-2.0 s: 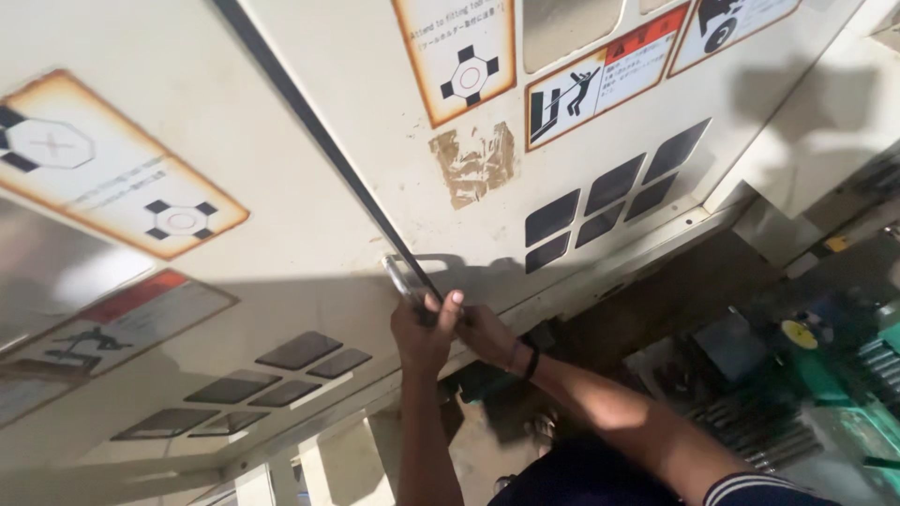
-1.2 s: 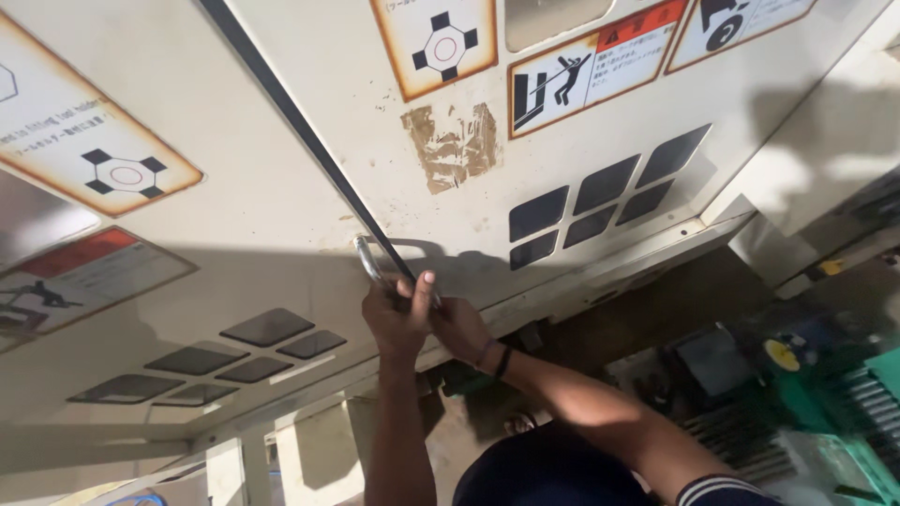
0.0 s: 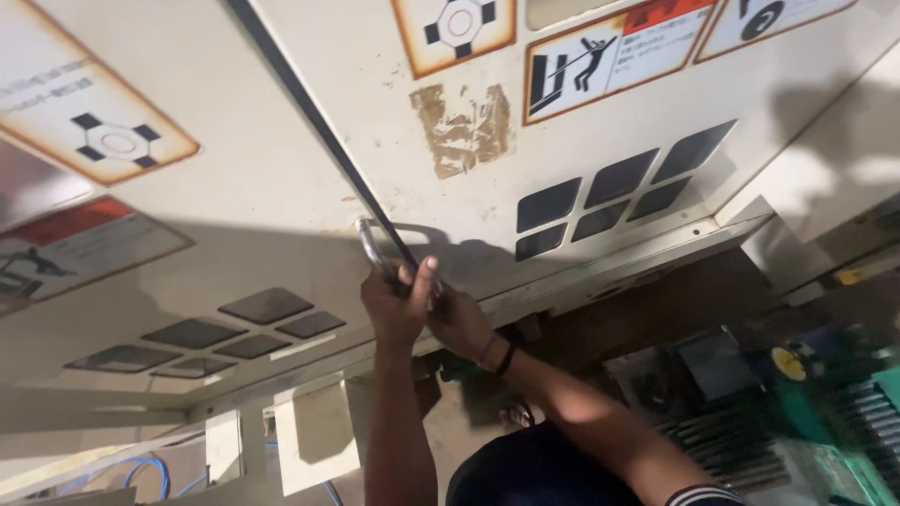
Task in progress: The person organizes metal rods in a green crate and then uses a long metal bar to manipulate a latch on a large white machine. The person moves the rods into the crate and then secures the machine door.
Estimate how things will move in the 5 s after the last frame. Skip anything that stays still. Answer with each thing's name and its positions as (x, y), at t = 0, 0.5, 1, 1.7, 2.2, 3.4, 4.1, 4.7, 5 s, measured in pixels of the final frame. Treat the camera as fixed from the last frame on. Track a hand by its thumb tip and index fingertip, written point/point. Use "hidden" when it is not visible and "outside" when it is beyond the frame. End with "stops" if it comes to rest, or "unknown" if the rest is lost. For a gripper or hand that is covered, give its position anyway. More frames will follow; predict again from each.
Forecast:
right hand: (421, 310)/(421, 291) (425, 313)/(430, 311) stops

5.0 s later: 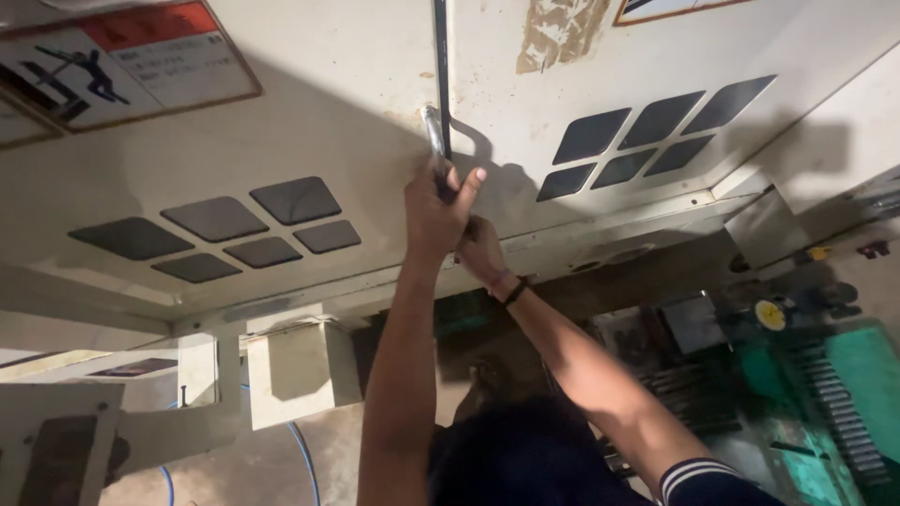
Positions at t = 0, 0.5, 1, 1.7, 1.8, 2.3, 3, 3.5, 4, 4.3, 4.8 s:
white sliding machine door with windows, warning labels and metal handle: (246, 93) (247, 103) (223, 99) (233, 107) (234, 101) (234, 103) (235, 105) (225, 102) (232, 96) (245, 91) (248, 89)
left hand: (480, 173)/(453, 189) (473, 179)/(445, 188) (464, 176)/(441, 186) (471, 172)/(448, 184) (473, 171)/(450, 183) (472, 171)/(450, 183) (468, 173)/(446, 183) (459, 174)/(435, 187) (462, 183)/(438, 188) stops
right hand: (449, 229)/(449, 237) (446, 226)/(443, 233) (438, 225)/(434, 235) (445, 227)/(444, 241) (445, 227)/(445, 240) (449, 220)/(446, 238) (455, 235)/(454, 240) (465, 234)/(470, 237) (465, 229)/(467, 234) (465, 228)/(467, 234) (468, 220)/(462, 224)

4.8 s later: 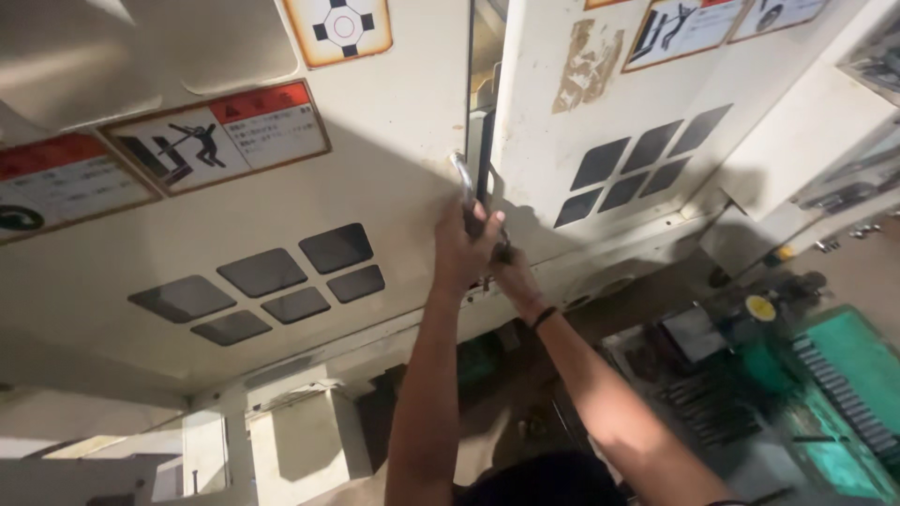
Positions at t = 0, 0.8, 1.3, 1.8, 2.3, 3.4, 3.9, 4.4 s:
right hand: (490, 255)/(485, 259) (490, 260)/(496, 265) (489, 270)/(497, 269) stops

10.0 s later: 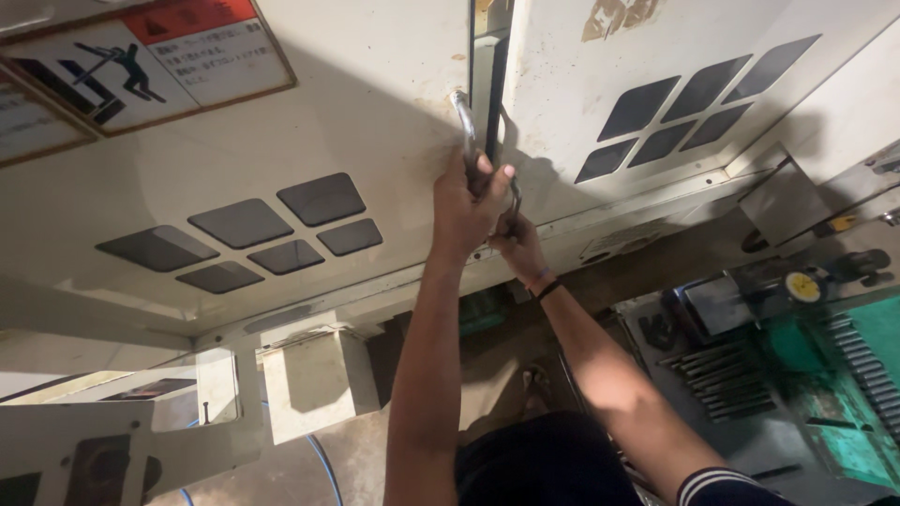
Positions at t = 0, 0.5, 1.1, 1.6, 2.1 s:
white sliding machine door with windows, warning labels and metal handle: (274, 90) (277, 85) (231, 101) (72, 152) outside
left hand: (508, 169)/(486, 171) (510, 171)/(487, 171) (462, 182)/(439, 182) (343, 207)/(318, 217) (278, 248)/(211, 241)
right hand: (492, 239)/(505, 234) (493, 239)/(506, 234) (495, 234)/(505, 228) (497, 237)/(503, 228) (508, 253)/(527, 229)

